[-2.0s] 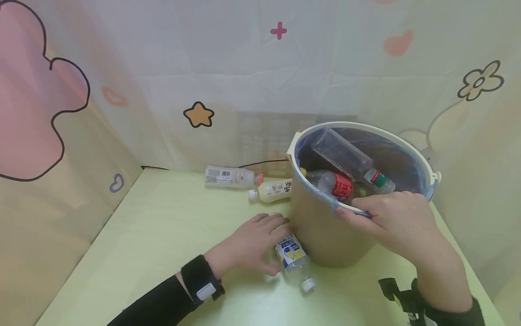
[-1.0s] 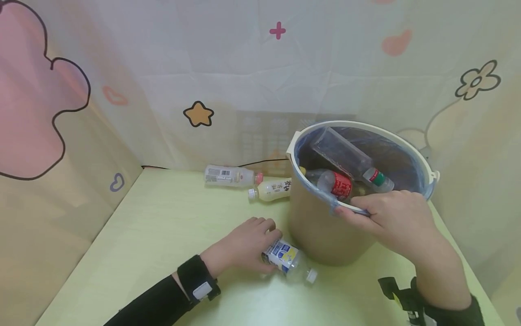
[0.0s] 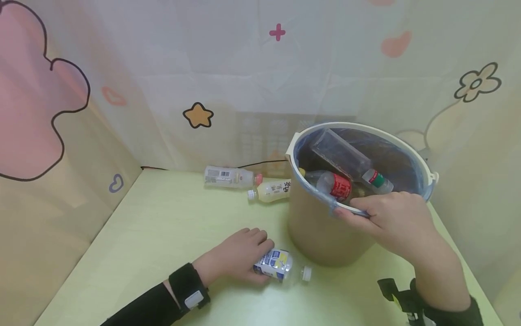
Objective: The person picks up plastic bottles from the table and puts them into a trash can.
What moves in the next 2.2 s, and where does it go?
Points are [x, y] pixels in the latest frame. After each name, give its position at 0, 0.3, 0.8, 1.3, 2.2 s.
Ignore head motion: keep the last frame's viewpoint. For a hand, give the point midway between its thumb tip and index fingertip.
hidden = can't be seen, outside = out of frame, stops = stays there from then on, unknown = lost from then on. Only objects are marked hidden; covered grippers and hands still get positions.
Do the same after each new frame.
clear bottle with blue and yellow label: [278, 265] [273, 265] [264, 258] [246, 229] [286, 144]
left hand: [273, 256] [269, 256] [262, 251] [247, 226] [279, 150]

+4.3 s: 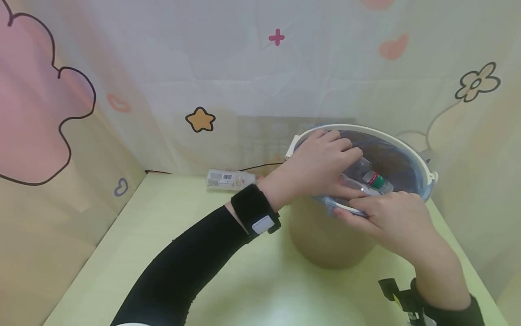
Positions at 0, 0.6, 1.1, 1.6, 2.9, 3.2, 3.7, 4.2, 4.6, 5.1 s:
cream bottle with white cap: hidden hidden [279, 194] [279, 194] [286, 190] [286, 191] [277, 193] [267, 204] [261, 210] [255, 218]
left hand: [352, 175] [346, 164] [317, 142] [270, 151] [290, 190] [291, 189] [281, 196] [269, 200] [263, 210] [257, 217]

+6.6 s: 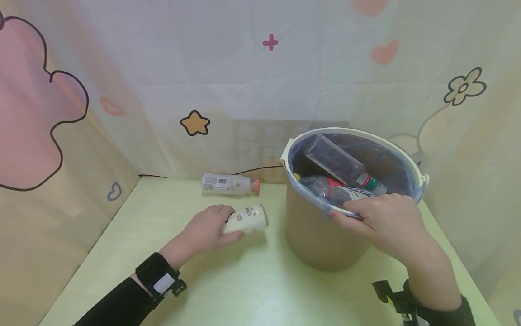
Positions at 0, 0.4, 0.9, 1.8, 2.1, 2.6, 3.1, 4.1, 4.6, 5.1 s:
cream bottle with white cap: [235, 223] [228, 208] [228, 173] [303, 146] [325, 154] [341, 164] [345, 170] [357, 177] [351, 174] [351, 174]
left hand: [243, 221] [239, 208] [239, 177] [305, 151] [324, 157] [338, 166] [343, 170] [342, 162] [313, 142] [253, 151]

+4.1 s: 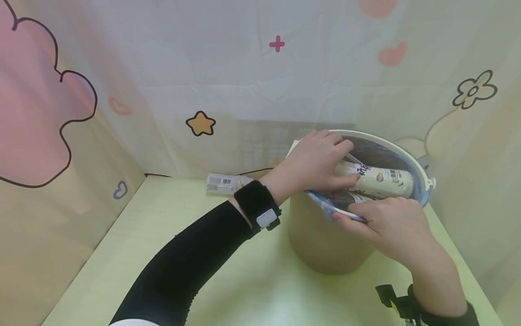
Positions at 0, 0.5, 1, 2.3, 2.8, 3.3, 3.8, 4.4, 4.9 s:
clear bottle with pink cap: [228, 184] [228, 184] [228, 184] [233, 186] [234, 185] [238, 190] [240, 201] [235, 212] [229, 222]
left hand: [348, 165] [319, 144] [258, 152] [235, 183] [241, 185] [243, 191] [244, 201] [239, 211] [235, 220]

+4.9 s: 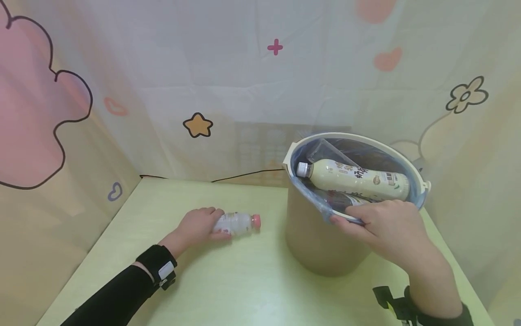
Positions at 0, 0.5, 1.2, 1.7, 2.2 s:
clear bottle with pink cap: [227, 224] [224, 229] [224, 204] [239, 156] [291, 137]
left hand: [232, 222] [229, 227] [228, 208] [241, 165] [280, 145]

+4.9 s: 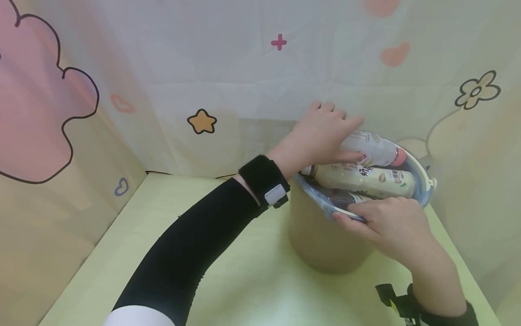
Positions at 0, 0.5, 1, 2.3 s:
clear bottle with pink cap: [362, 147] [351, 144] stops
tan trash can with blue liner: [351, 199] [350, 199] [343, 198] [287, 185]
left hand: [359, 143] [325, 129] [240, 159] [221, 225]
right hand: [351, 220] [350, 219] [342, 215] [289, 196]

